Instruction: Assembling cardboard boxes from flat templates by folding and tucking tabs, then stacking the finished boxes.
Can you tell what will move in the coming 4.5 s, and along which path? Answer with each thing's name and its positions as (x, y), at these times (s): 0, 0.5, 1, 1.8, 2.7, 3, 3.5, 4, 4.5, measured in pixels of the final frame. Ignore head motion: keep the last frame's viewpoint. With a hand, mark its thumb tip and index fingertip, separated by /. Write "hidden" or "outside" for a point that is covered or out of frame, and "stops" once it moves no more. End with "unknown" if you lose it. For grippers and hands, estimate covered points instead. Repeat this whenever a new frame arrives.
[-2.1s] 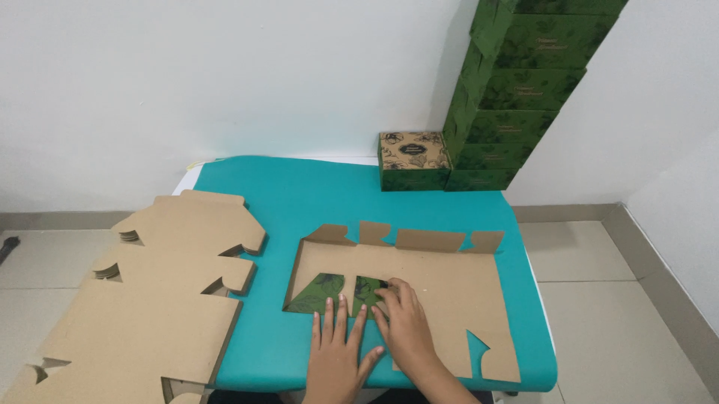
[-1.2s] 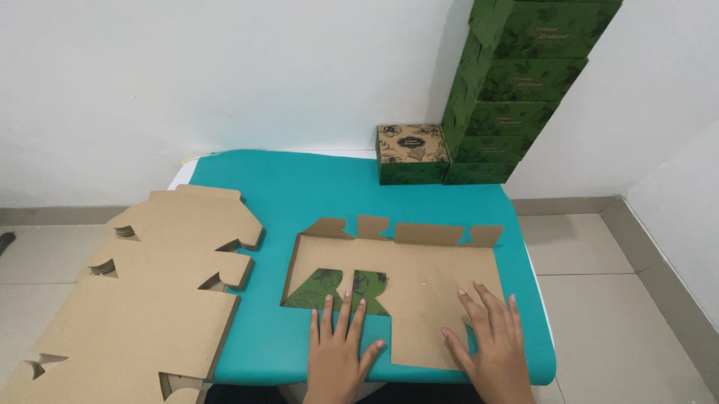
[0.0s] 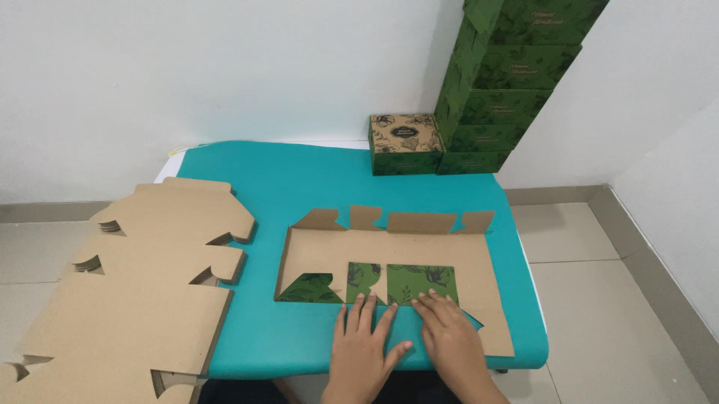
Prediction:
green and brown floral cardboard box: (388, 266) (383, 264) (384, 264) (386, 263) (381, 227) (378, 227) stops
left hand: (411, 340)/(391, 304) (442, 333)/(434, 302) (468, 339)/(455, 302) (424, 291)/(429, 261) (422, 250)/(425, 249) (424, 251)/(426, 251) (427, 251)/(421, 253) (425, 247)/(426, 235) (350, 272)/(346, 271)
right hand: (423, 329)/(417, 303) (447, 324)/(452, 303) (491, 320)/(498, 294) (494, 304)/(499, 294) (455, 253)/(452, 244) (447, 253)/(442, 246) (449, 256)/(434, 240) (443, 259)/(431, 247) (441, 263)/(434, 246)

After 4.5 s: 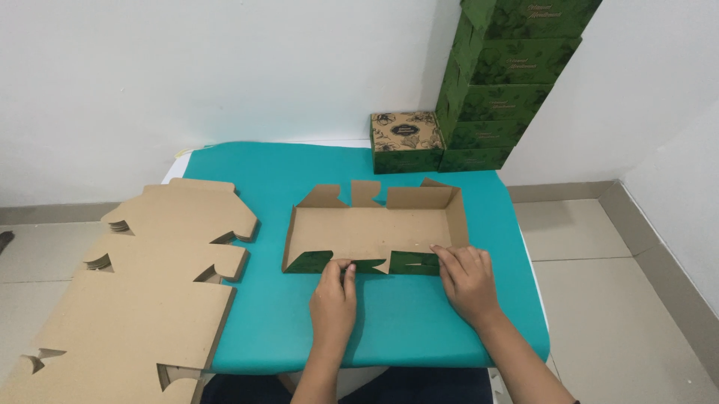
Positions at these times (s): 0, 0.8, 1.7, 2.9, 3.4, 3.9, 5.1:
green and brown floral cardboard box: (377, 229) (387, 226) (401, 248) (442, 234) stops
left hand: (351, 270)/(347, 268) (420, 268)/(417, 259) (366, 285)/(366, 291) (397, 298)/(393, 257) (394, 272)/(391, 267) (402, 273)/(398, 269) (406, 272)/(411, 253)
right hand: (442, 260)/(434, 243) (437, 270)/(431, 259) (467, 252)/(461, 230) (438, 278)/(438, 268) (436, 272)/(431, 265) (434, 269)/(426, 260) (432, 271)/(419, 258)

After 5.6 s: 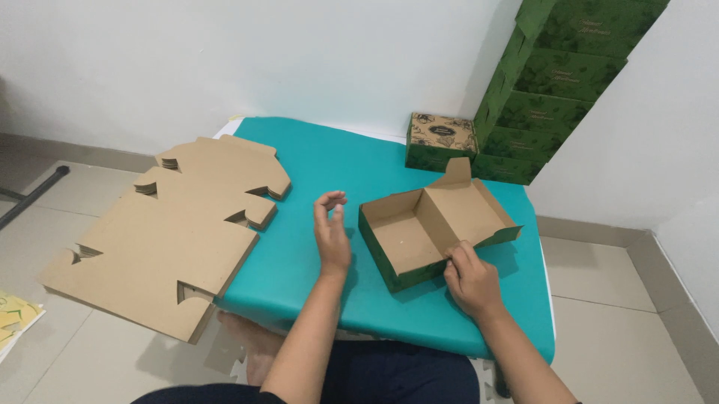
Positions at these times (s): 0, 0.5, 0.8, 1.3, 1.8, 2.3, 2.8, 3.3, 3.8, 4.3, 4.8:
green and brown floral cardboard box: (433, 227) (419, 237) (414, 233) (408, 206) (405, 203) (406, 202) (405, 203) (403, 201) (400, 201) (401, 196) (399, 192)
left hand: (338, 205)/(341, 195) (397, 192)/(405, 198) (389, 199)/(398, 201) (374, 166)/(384, 163) (371, 163)/(376, 159) (370, 157)/(374, 159) (365, 153)/(371, 157) (363, 153)/(370, 157) (364, 154)/(373, 156) (362, 156)/(364, 153) (375, 171)/(373, 150)
right hand: (447, 257)/(446, 255) (439, 274)/(444, 272) (434, 270)/(436, 260) (467, 168)/(455, 170) (479, 182)/(452, 177) (455, 187)/(447, 165) (457, 193)/(449, 167) (451, 193)/(446, 165) (435, 193)/(439, 165) (434, 196)/(439, 165) (437, 190)/(443, 163)

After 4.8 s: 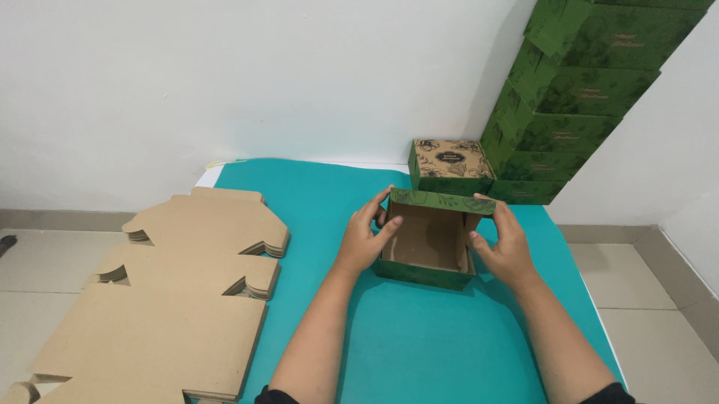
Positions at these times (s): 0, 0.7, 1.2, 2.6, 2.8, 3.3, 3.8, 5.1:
green and brown floral cardboard box: (430, 239) (427, 240) (427, 241) (424, 238) (425, 239) (426, 236) (424, 229) (467, 147)
left hand: (401, 218)/(392, 191) (382, 202)/(384, 192) (385, 206)/(387, 193) (386, 226)/(393, 215) (387, 228)/(393, 219) (396, 248)/(376, 200) (404, 270)/(382, 204) (427, 173)/(422, 168)
right hand: (473, 231)/(475, 199) (471, 238)/(473, 201) (467, 240)/(471, 203) (466, 235)/(454, 239) (467, 231)/(455, 240) (452, 250)/(479, 192) (455, 266)/(465, 196) (477, 198)/(488, 177)

